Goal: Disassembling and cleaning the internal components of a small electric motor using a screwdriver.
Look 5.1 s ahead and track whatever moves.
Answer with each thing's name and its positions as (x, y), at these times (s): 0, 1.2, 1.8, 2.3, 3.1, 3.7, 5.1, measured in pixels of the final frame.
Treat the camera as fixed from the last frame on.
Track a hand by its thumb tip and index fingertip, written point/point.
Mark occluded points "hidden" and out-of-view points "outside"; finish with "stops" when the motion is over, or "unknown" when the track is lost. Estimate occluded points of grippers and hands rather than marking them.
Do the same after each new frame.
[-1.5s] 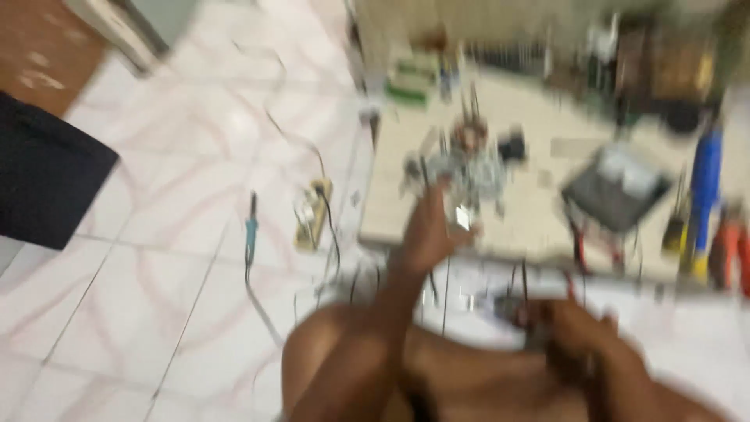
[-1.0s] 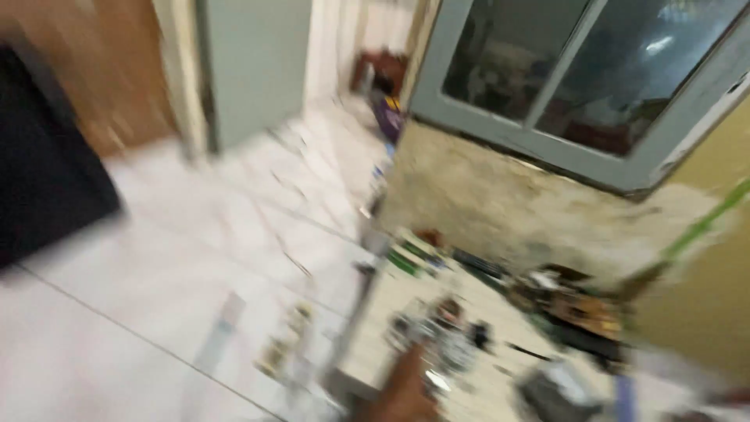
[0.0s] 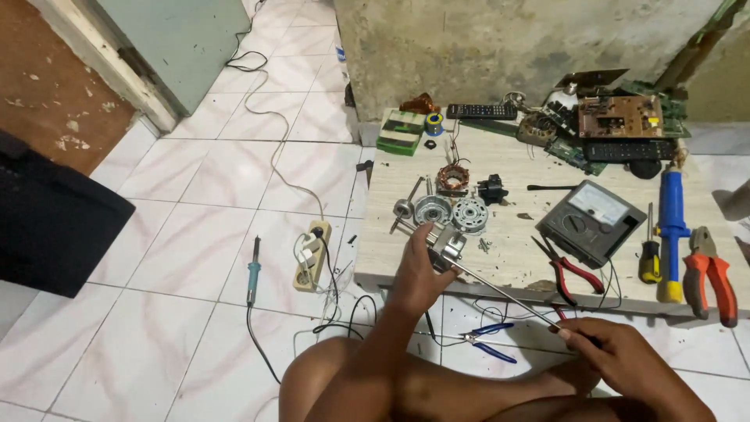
left hand: (457, 274)/(428, 224) (460, 266)/(432, 232) (459, 266)/(431, 233) (461, 264)/(431, 236) (456, 268)/(429, 225) (462, 268)/(430, 226) (435, 265)/(441, 254)
right hand: (568, 339)/(559, 335) (560, 330)/(557, 331) (556, 329)/(552, 345) (554, 332)/(553, 353) (563, 359)/(553, 339) (557, 331)/(568, 331) (537, 315)/(544, 310)

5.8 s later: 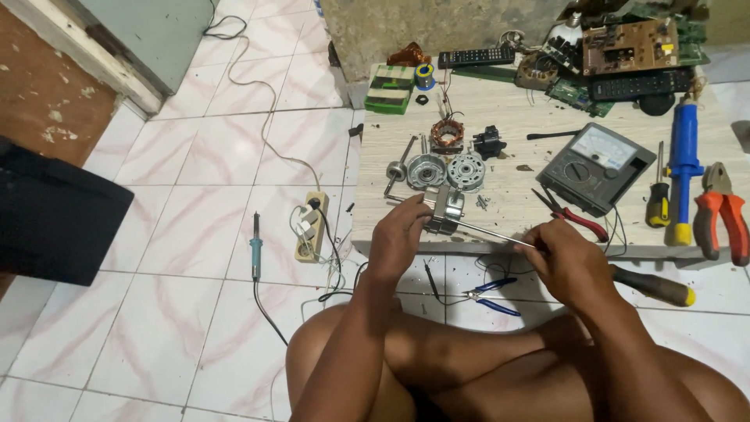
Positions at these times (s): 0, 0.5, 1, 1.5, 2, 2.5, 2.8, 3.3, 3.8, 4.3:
long screwdriver with black and yellow handle: (572, 259) (568, 263) (569, 262) (591, 251) (578, 248) (574, 258) (582, 259) stops
left hand: (426, 217)/(431, 212) (426, 215)/(432, 210) (426, 216)/(433, 210) (426, 221)/(432, 214) (428, 215)/(432, 205) (432, 213)/(435, 208) (430, 209)/(430, 205) (441, 216)/(438, 213) (458, 215)/(460, 216) (461, 211)/(463, 213)
right hand: (523, 249)/(529, 243) (508, 243)/(514, 239) (503, 238)/(507, 237) (500, 237)/(509, 235) (488, 231)/(494, 228) (480, 225)/(483, 228) (484, 234)/(490, 233) (489, 234)/(495, 237) (490, 234)/(496, 237) (508, 226)/(514, 226)

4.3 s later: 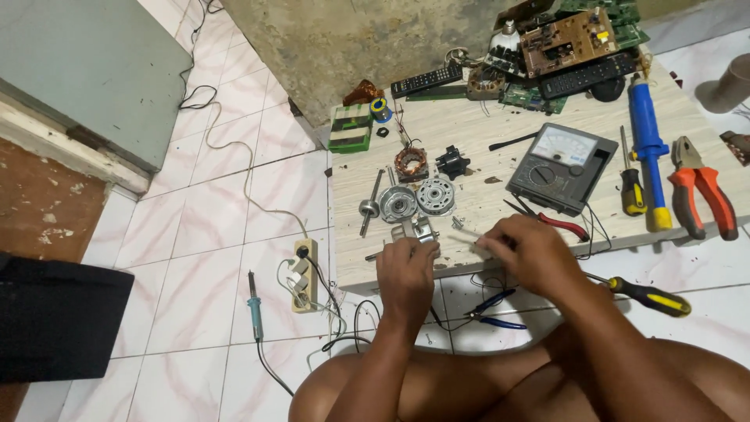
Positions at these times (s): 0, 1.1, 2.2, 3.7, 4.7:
small silver electric motor: (415, 238) (438, 243) hidden (413, 229) (409, 233)
long screwdriver with black and yellow handle: (568, 271) (562, 264) (498, 293) (552, 265) (546, 266)
left hand: (434, 243)/(436, 245) (399, 236)/(406, 230) unknown
right hand: (487, 247)/(493, 245) (543, 226)/(546, 216) (504, 306)/(511, 303) (556, 265)/(573, 284) (538, 265)/(552, 286)

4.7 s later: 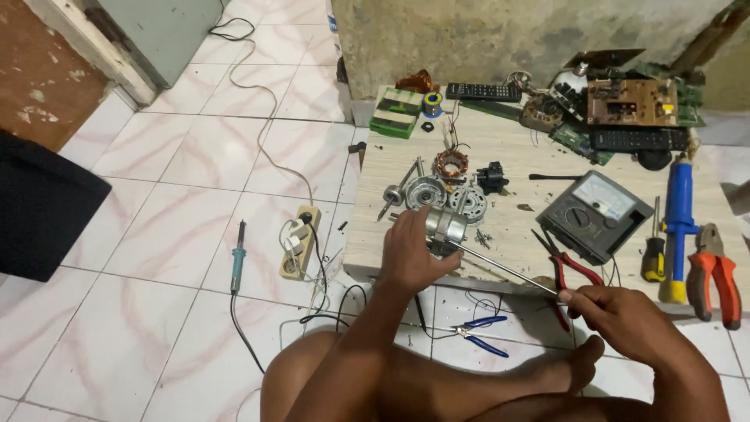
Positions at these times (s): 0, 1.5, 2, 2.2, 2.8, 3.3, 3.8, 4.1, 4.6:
long screwdriver with black and yellow handle: (572, 300) (574, 297) (565, 292) (556, 304) (551, 305) (554, 295) (554, 301) (554, 307) (559, 307)
left hand: (457, 254)/(427, 207) (454, 258)/(434, 207) (446, 252)/(424, 206) (445, 253)/(426, 206) (446, 256)/(426, 207) (425, 247)/(427, 207) (424, 235)/(429, 206) stops
right hand: (566, 296)/(570, 320) (565, 298)/(570, 308) (550, 291)/(564, 301) (546, 302)/(546, 310) (537, 305)/(543, 303) (526, 293)/(532, 289) (519, 292)/(525, 288) (515, 290)/(521, 288) (512, 289)/(518, 284)

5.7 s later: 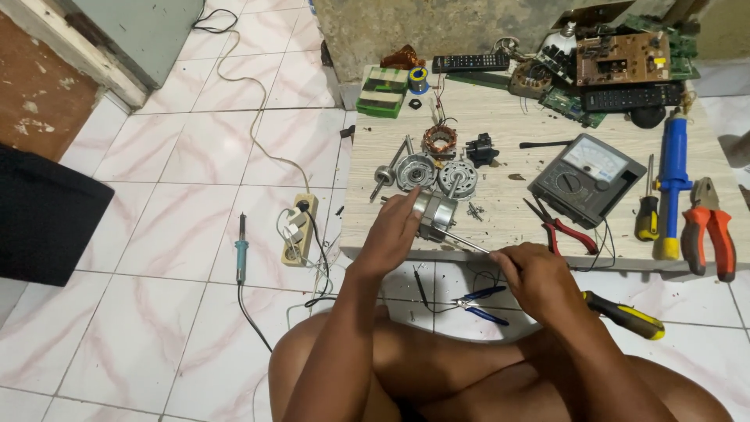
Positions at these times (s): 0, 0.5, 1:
left hand: (415, 211)/(417, 187) (416, 228)/(423, 213) (417, 225)/(423, 217)

